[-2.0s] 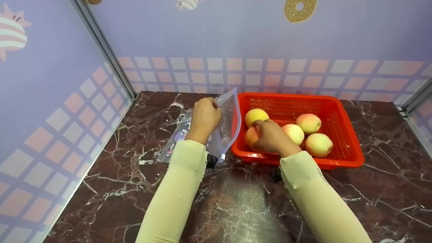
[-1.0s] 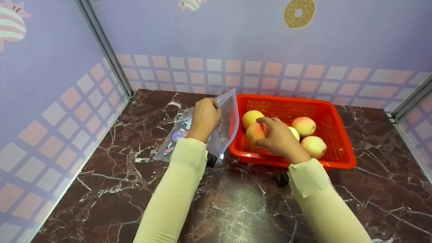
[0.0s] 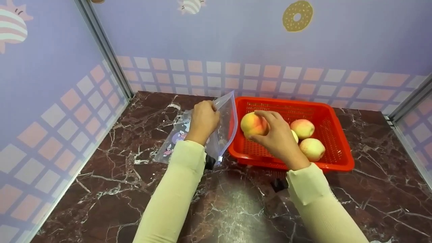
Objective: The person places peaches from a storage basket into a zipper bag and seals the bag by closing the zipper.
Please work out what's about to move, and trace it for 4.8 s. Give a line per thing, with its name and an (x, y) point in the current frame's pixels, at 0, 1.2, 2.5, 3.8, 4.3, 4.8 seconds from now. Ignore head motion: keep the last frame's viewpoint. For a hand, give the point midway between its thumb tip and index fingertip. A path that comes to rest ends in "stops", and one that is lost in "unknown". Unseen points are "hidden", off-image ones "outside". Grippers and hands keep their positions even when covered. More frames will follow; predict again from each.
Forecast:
yellow-orange peach: (254, 126) (241, 121) (232, 122) (203, 139) stops
right hand: (249, 122) (237, 118) (228, 120) (228, 123) (233, 122) (242, 120)

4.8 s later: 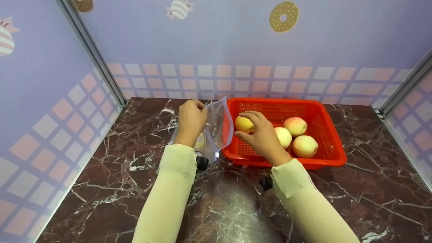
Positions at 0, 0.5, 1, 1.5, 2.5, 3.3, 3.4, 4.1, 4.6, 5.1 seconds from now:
right hand: (235, 121) (244, 121) (251, 121) (258, 121) (274, 122) (285, 125) (286, 126) (294, 133) (295, 135) (295, 138)

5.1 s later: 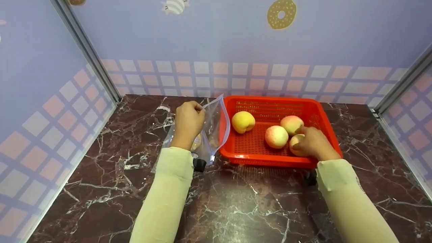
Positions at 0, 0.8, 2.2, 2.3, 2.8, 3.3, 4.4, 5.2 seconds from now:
pale green-pink peach: (301, 145) (300, 145) (298, 138) (297, 138) (292, 134) (288, 131) (274, 130) (262, 128)
right hand: (291, 137) (291, 140) (291, 134) (290, 133) (285, 130) (281, 129) (268, 127) (255, 126)

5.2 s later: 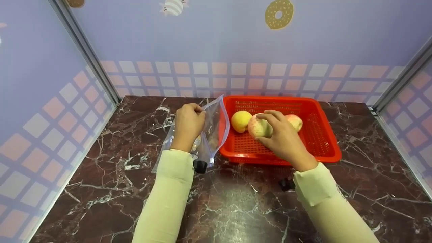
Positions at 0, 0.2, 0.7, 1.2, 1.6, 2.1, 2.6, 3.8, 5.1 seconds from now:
pale green-pink peach: (261, 127) (257, 127) (250, 126) (244, 126) (239, 126) (233, 126) (227, 128) (216, 128) (195, 145)
right hand: (254, 125) (251, 126) (244, 125) (238, 125) (233, 125) (227, 126) (222, 128) (218, 127) (228, 128)

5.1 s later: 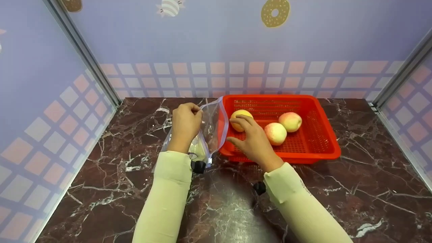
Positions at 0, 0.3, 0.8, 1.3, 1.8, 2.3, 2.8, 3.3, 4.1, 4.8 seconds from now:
right hand: (226, 127) (229, 126) (239, 124) (248, 123) (251, 123) (255, 122) (259, 123) (262, 124) (264, 126) (266, 127)

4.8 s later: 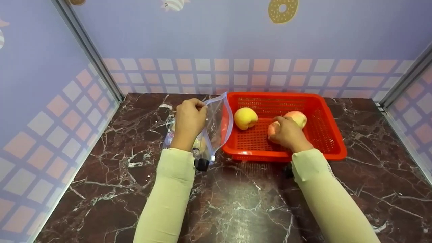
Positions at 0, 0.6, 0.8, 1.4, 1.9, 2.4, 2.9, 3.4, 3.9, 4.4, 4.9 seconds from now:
pink and cream peach: (278, 132) (278, 132) (278, 132) (278, 132) (280, 131) (278, 128) (275, 127) (272, 127) (269, 127) (264, 128) (257, 126)
right hand: (271, 125) (271, 126) (271, 127) (272, 127) (273, 126) (272, 125) (271, 124) (269, 125) (265, 125) (261, 125) (254, 123)

